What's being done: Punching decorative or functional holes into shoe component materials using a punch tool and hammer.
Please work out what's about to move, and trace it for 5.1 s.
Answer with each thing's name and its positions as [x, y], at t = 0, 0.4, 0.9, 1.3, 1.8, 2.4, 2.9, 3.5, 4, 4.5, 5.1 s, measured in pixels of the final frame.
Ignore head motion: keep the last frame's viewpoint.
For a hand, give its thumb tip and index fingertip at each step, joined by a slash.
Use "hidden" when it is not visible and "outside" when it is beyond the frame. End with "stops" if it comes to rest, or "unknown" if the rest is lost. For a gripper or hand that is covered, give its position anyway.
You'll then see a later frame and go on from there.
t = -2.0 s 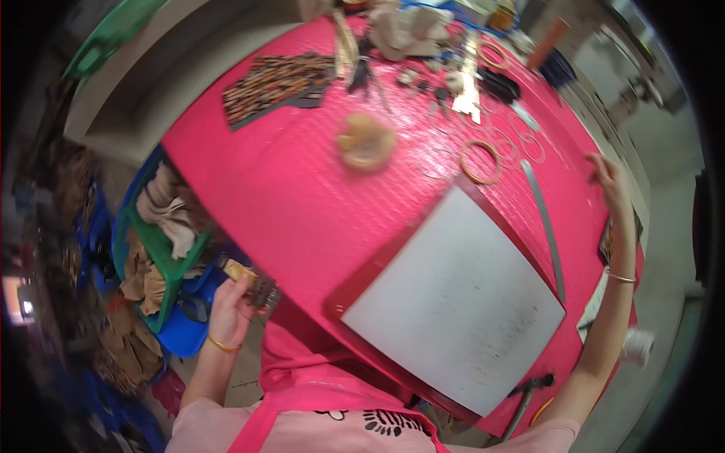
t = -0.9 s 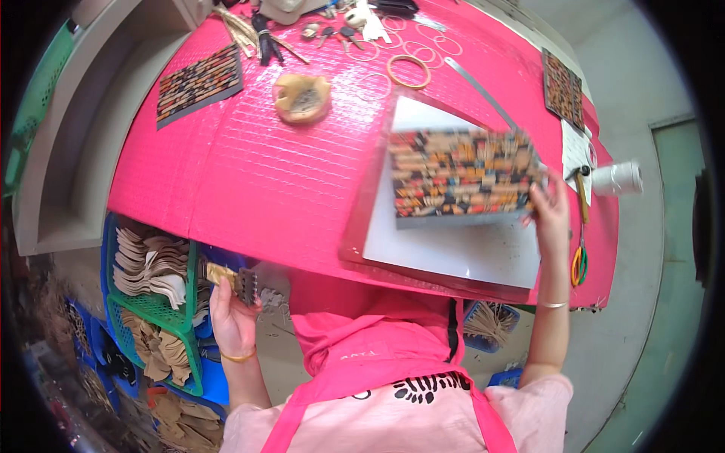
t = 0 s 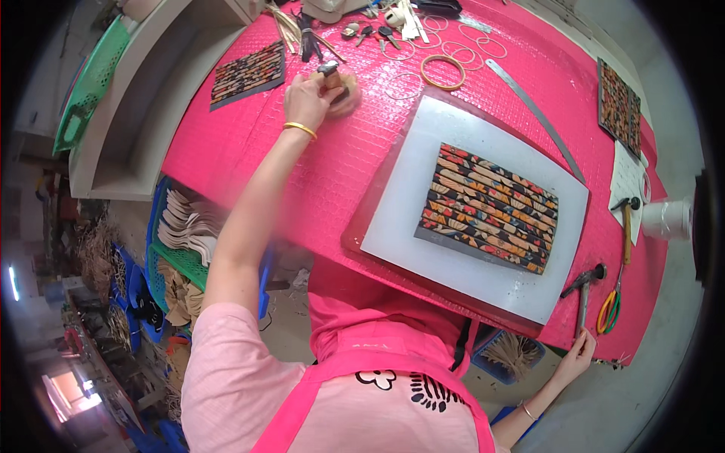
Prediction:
tape-wrapped metal hole punch: [331, 79] [429, 90] [484, 140] [535, 149] [537, 155] [542, 167] [544, 173] [540, 164] [542, 170] [544, 180] [538, 171]
hammer with gray metal handle: [583, 299] [582, 302] [582, 299] [587, 298] [609, 294] [691, 220] [612, 228] [576, 242] [580, 242] [627, 227] [579, 241]
left hand: [341, 90]/[325, 86] [434, 106]/[432, 100] [497, 145]/[493, 147] [538, 163]/[532, 156] [537, 171]/[532, 159] [536, 181]/[532, 168] [537, 185]/[528, 172] [535, 180]/[535, 168] [534, 185]/[532, 172] stops
right hand: [583, 336]/[584, 331] [569, 354]/[582, 347] [573, 349]/[583, 337] [587, 339]/[599, 333] [587, 339]/[591, 330] [656, 300]/[659, 279] [603, 292]/[617, 259] [573, 296]/[584, 266] [584, 298]/[599, 267] [617, 287]/[634, 252] [577, 291]/[589, 259]

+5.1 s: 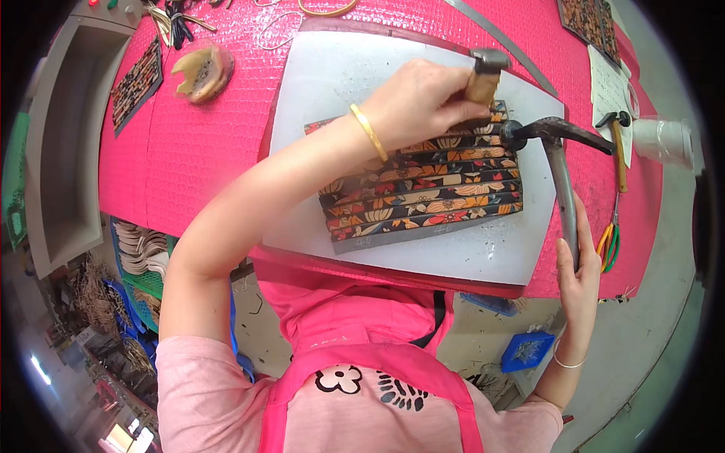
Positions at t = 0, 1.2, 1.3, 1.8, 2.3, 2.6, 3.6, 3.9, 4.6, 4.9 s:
tape-wrapped metal hole punch: [483, 86] [496, 107] [485, 76] [486, 98] [496, 110] [496, 115] [493, 116] [501, 123] [492, 112] [487, 116]
hammer with gray metal handle: [561, 179] [564, 180] [563, 177] [564, 175] [600, 183] [626, 189] [581, 186] [575, 191] [561, 202] [563, 201]
left hand: [479, 112]/[474, 95] [486, 122]/[471, 106] [486, 100]/[475, 85] [483, 123]/[472, 103] [488, 131]/[467, 114] [488, 132]/[466, 116] [487, 141]/[472, 123] [490, 142]/[470, 125] [490, 139]/[480, 117] [486, 140]/[473, 119]
right hand: [565, 243]/[578, 199] [578, 241]/[592, 193] [568, 240]/[582, 196] [567, 245]/[580, 206] unknown

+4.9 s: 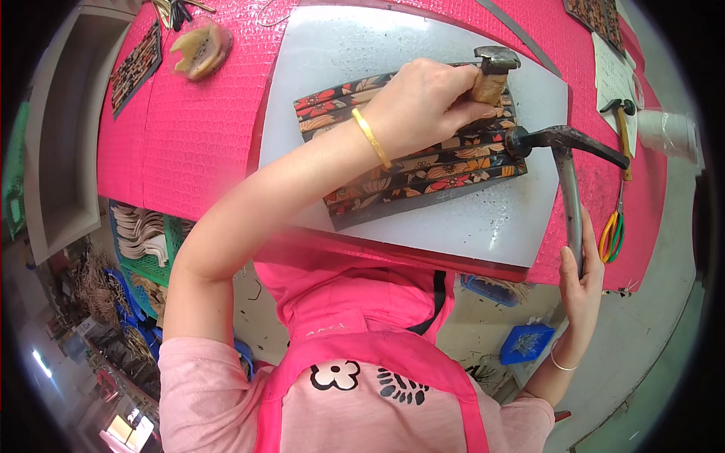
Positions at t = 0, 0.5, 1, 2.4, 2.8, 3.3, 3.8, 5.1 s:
tape-wrapped metal hole punch: [488, 87] [499, 100] [502, 100] [501, 108] [500, 112] [486, 104] [495, 115] [491, 118]
hammer with gray metal handle: [568, 181] [623, 174] [641, 190] hidden [565, 191] [565, 188] [568, 188] [562, 193]
left hand: [487, 111]/[473, 90] [490, 121]/[467, 104] [492, 120]/[470, 104] [493, 130]/[467, 114] [489, 128]/[470, 111] [488, 131]/[475, 107] [494, 142]/[464, 122] [493, 146]/[478, 124]
right hand: [565, 247]/[580, 206] [615, 251]/[624, 211] [618, 275]/[642, 231] unknown

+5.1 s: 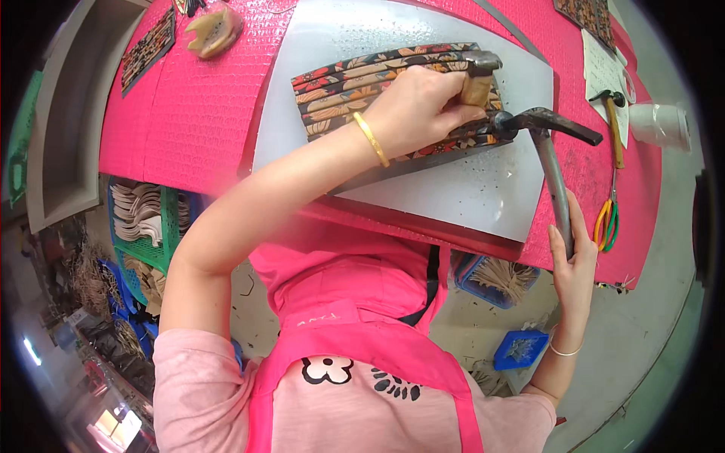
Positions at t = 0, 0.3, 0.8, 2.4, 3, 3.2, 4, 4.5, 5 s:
tape-wrapped metal hole punch: [476, 89] [479, 93] [493, 106] [499, 121] [418, 33] [269, 92] [192, 175] [189, 188] [164, 243]
hammer with gray metal handle: [551, 166] [551, 165] hidden hidden [553, 181] [585, 200] [570, 191] stops
gray sheet with floral strips: [403, 113] [403, 113] [403, 113] [403, 113] [403, 113] [403, 113] outside outside outside
left hand: [479, 114]/[464, 96] [479, 118]/[451, 103] [484, 129]/[465, 113] [488, 141]/[470, 125] [440, 59]/[435, 61] [282, 101]/[294, 100] [187, 173]/[199, 168] [190, 186]/[196, 182] [167, 242]/[169, 238]

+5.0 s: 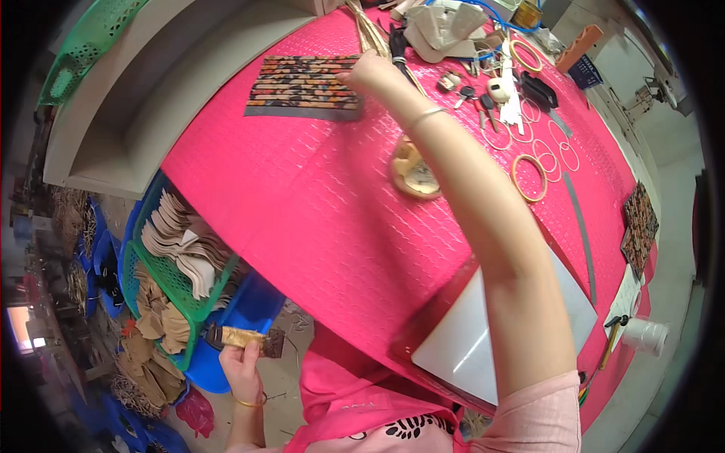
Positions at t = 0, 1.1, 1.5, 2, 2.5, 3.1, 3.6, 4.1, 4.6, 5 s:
tape-wrapped metal hole punch: [246, 339] [227, 355] [254, 356] [417, 158] [418, 148] [582, 280] [575, 281] [576, 289] [578, 298] [589, 279]
hammer with gray metal handle: [568, 395] [568, 395] [568, 395] [568, 395] [558, 391] [559, 393] [597, 403] [611, 364] [620, 350] [571, 357]
gray sheet with floral strips: [305, 87] [290, 86] [502, 267] [526, 336] stops
left hand: [253, 342]/[253, 335] [220, 355]/[228, 349] [249, 356]/[256, 347] [429, 180]/[417, 162] [423, 162]/[406, 151] [578, 298]/[577, 282] [568, 293]/[570, 280] [564, 301]/[569, 289] [565, 307]/[564, 292] [583, 298]/[583, 287]
right hand: [353, 81]/[372, 66] [316, 102]/[337, 79] [564, 311]/[562, 288] [559, 393]/[572, 380] [548, 421]/[559, 416] [546, 429]/[555, 423] [558, 431]/[561, 424] [578, 410]/[587, 394] [598, 398]/[615, 372] [556, 397]/[574, 372]

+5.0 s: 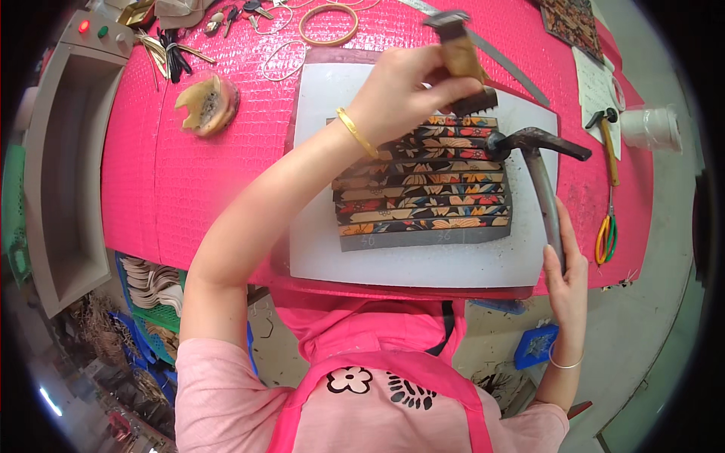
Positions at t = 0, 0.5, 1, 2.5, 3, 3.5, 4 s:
tape-wrapped metal hole punch: [462, 62] [475, 93] [482, 105] [484, 120] [448, 73] [478, 119] [489, 131]
hammer with gray metal handle: [540, 183] [541, 179] hidden hidden [554, 208] [549, 193] hidden
left hand: [473, 90]/[468, 78] [468, 116]/[465, 100] [474, 124]/[463, 106] [478, 140]/[458, 123] [465, 107]/[464, 98] [475, 144]/[463, 125] [480, 155]/[461, 139]

